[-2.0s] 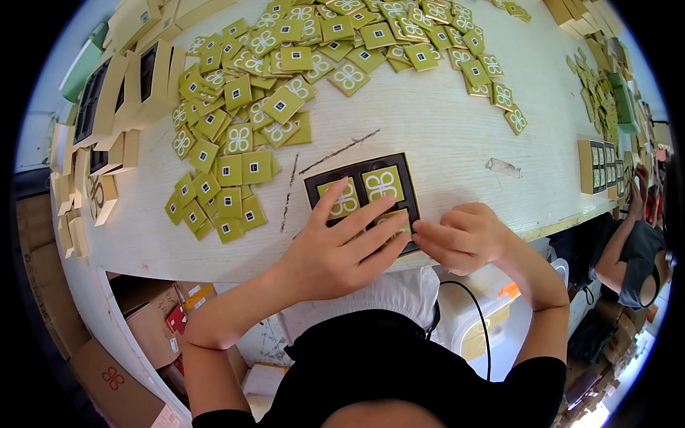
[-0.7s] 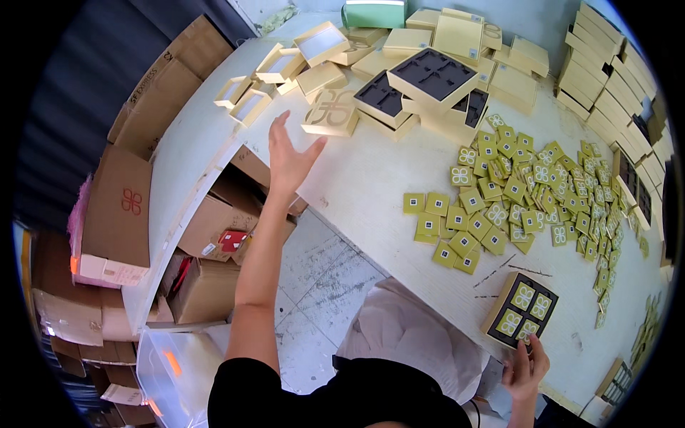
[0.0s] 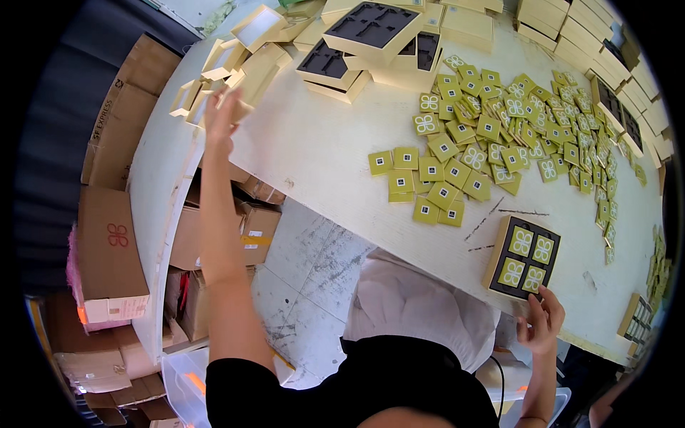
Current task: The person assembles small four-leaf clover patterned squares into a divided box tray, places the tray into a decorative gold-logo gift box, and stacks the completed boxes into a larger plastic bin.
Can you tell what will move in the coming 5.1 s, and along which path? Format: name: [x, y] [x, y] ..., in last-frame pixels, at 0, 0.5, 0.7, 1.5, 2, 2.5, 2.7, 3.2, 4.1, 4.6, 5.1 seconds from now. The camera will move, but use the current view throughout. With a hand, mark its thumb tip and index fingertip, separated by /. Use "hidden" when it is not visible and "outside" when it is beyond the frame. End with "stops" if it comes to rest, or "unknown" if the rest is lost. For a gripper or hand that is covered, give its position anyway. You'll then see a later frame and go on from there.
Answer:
gold box base with black divided tray: [522, 259] [522, 259] [522, 259] hidden hidden hidden hidden [519, 243] hidden hidden hidden
gold logo box lid: [231, 96] [216, 59] [224, 44] [526, 257] [525, 258] [522, 267] [521, 271] [513, 282] [521, 263] [516, 261] [514, 260]
gold box base with black divided tray: [242, 109] [261, 105] [302, 101] stops
left hand: [237, 89]/[227, 86] [217, 61]/[201, 52] [202, 60]/[186, 49] [497, 285]/[531, 224] [515, 218]/[518, 199] [503, 216]/[514, 212] [501, 230]/[508, 211] [486, 277]/[492, 231] [489, 279]/[505, 220] [494, 262]/[506, 207] [495, 268]/[503, 212]
right hand: [521, 313]/[532, 296] [520, 310]/[530, 295] [516, 313]/[527, 298] [544, 265]/[564, 232] [554, 248]/[566, 223] [557, 251]/[555, 240] [555, 265]/[552, 262] [545, 288]/[551, 279] [546, 287]/[562, 265] stops

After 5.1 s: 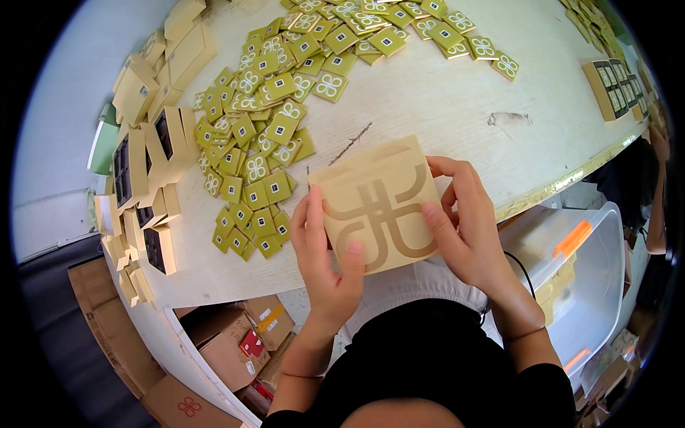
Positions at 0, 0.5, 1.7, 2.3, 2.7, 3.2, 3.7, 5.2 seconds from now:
gold logo box lid: [377, 207] [384, 204] [536, 332] [522, 310] hidden hidden hidden hidden
gold box base with black divided tray: [158, 249] [158, 249] [158, 249] [158, 249] [158, 249] [167, 243] [304, 258] [350, 213]
left hand: [354, 240]/[309, 190] [371, 239]/[326, 192] [401, 275]/[416, 249] [371, 284]/[379, 258] [217, 296]/[198, 282] [185, 253]/[174, 263] [314, 290]/[290, 289] [360, 217]/[325, 189]
right hand: [426, 206]/[431, 163] [432, 200]/[433, 172] [549, 330]/[553, 324] [538, 304]/[539, 300] [602, 224]/[604, 219] [585, 236]/[589, 231] [393, 151]/[368, 135] [360, 186]/[352, 175]

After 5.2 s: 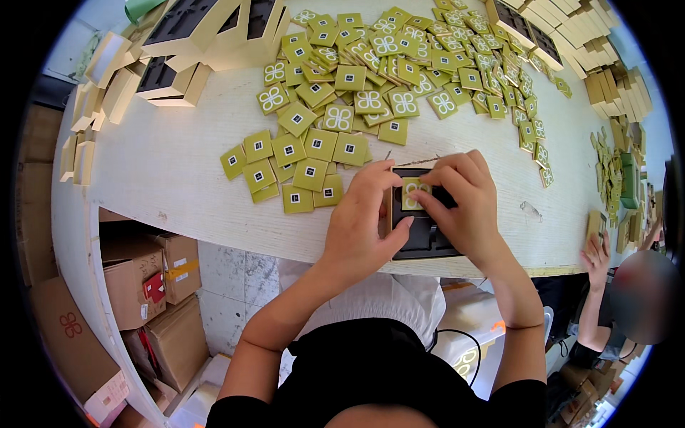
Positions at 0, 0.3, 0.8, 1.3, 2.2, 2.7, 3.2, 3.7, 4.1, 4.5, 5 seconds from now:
green clover square: [404, 103] [404, 103] [404, 103] [403, 103] [468, 196] [448, 200] stops
green clover square: [368, 102] [368, 102] [368, 102] [368, 102] [368, 102] [368, 102] [368, 102] [368, 102] [369, 101] [421, 197] [411, 236]
left hand: [402, 221]/[397, 180] [402, 223]/[408, 187] [401, 224]/[408, 184] [390, 218]/[395, 181] [411, 268]/[430, 215] [401, 270]/[435, 218] [405, 273]/[436, 219] [410, 270]/[430, 237] [396, 271]/[400, 244] [391, 267]/[395, 242] [389, 267]/[402, 239]
right hand: [422, 196]/[428, 183] [428, 224]/[423, 194] [433, 251]/[422, 207] [406, 124]/[398, 101] [467, 195]/[468, 177] [453, 209]/[453, 191] [459, 220]/[454, 194] [462, 213]/[453, 193] [377, 119]/[387, 105] [433, 193]/[440, 180] [424, 244]/[422, 226]

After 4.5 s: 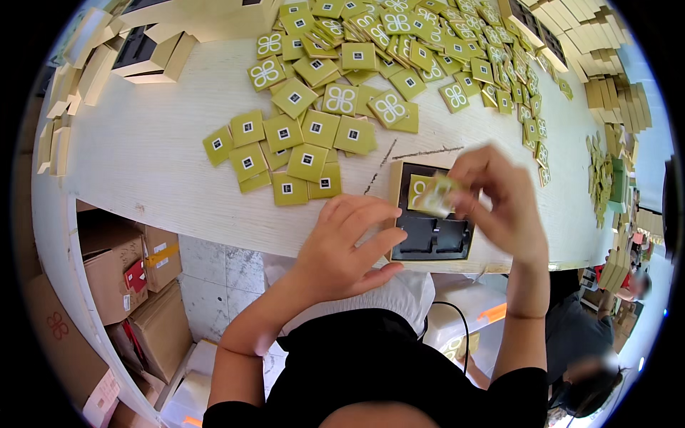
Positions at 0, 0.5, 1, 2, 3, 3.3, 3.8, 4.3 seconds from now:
green clover square: [437, 196] [416, 233] stops
green clover square: [390, 108] [390, 108] [390, 108] [387, 112] [445, 236] [446, 235] [447, 237] [438, 250]
left hand: [391, 263]/[399, 239] [388, 262]/[407, 235] [392, 257]/[400, 248] [378, 259]/[398, 244] [406, 260]/[433, 232] [406, 256]/[434, 227] [407, 262]/[429, 213] [177, 110]/[135, 75]
right hand: [445, 190]/[455, 178] [426, 240]/[428, 222] [420, 269]/[423, 238] [396, 128]/[386, 108] [445, 225]/[455, 215] [445, 218]/[469, 186] [443, 224]/[469, 184] [378, 124]/[366, 81]

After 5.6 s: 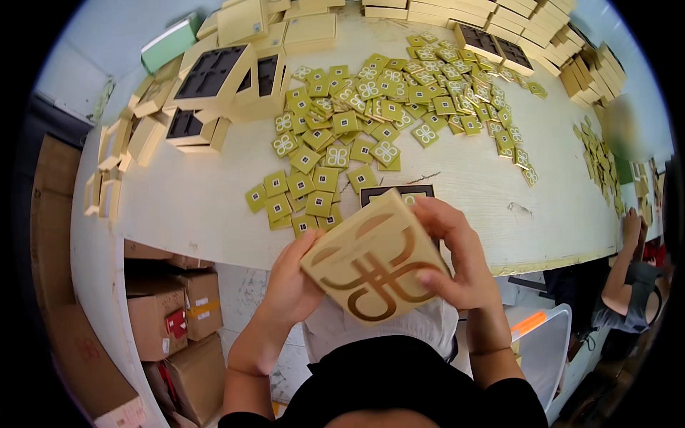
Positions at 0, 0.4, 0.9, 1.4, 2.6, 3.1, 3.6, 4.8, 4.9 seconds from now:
gold box base with black divided tray: [397, 195] [420, 192] [444, 190] [427, 210] hidden hidden hidden hidden hidden
gold logo box lid: [375, 260] [398, 223] [386, 237] [374, 277] [416, 251] [420, 240] [419, 220] [426, 231] [425, 232]
left hand: [291, 232]/[321, 225] [374, 198]/[360, 175] [354, 212]/[353, 183] [331, 251]/[355, 218] [413, 282]/[368, 222] [420, 274]/[360, 211] [405, 261]/[364, 195] [403, 270]/[378, 211] [400, 270]/[377, 212]
right hand: [422, 272]/[428, 196] [427, 235]/[447, 198] [422, 258]/[450, 219] [415, 304]/[446, 271] [474, 240]/[475, 226] [483, 248]/[466, 218] [443, 261]/[454, 209] [453, 274]/[449, 226] [452, 275]/[450, 224]

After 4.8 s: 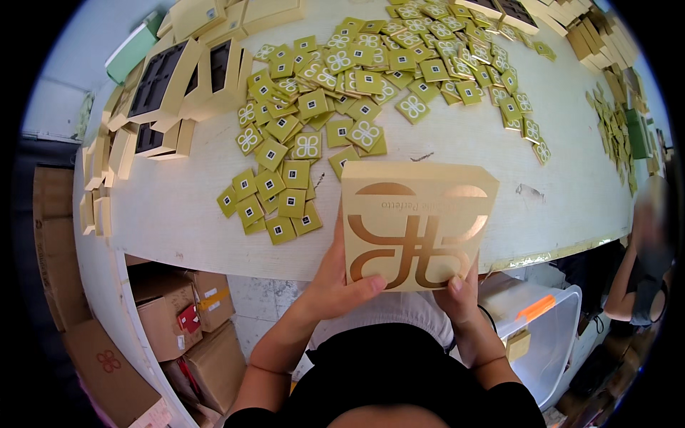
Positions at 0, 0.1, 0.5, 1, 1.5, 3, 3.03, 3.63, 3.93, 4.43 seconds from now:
gold box base with black divided tray: hidden hidden [377, 212] [395, 219] [397, 246] hidden hidden hidden hidden hidden
gold logo box lid: [415, 228] [413, 228] [349, 268] [374, 279] [372, 317] [561, 382] [554, 386] [469, 380] hidden hidden
left hand: [386, 279]/[361, 203] [383, 279]/[360, 203] [332, 286]/[341, 227] [357, 294]/[366, 236] [358, 293]/[357, 232] [382, 299]/[406, 222] [377, 302]/[406, 229] [369, 287]/[379, 249] [387, 313]/[399, 276] [229, 245]/[211, 218]
right hand: [446, 279]/[446, 212] [445, 281]/[447, 212] [392, 323]/[423, 267] [415, 322]/[453, 280] [421, 309]/[433, 279] [558, 396]/[559, 389] [554, 403]/[555, 397] [482, 373]/[484, 373] [458, 369]/[472, 362] [545, 341]/[560, 340]

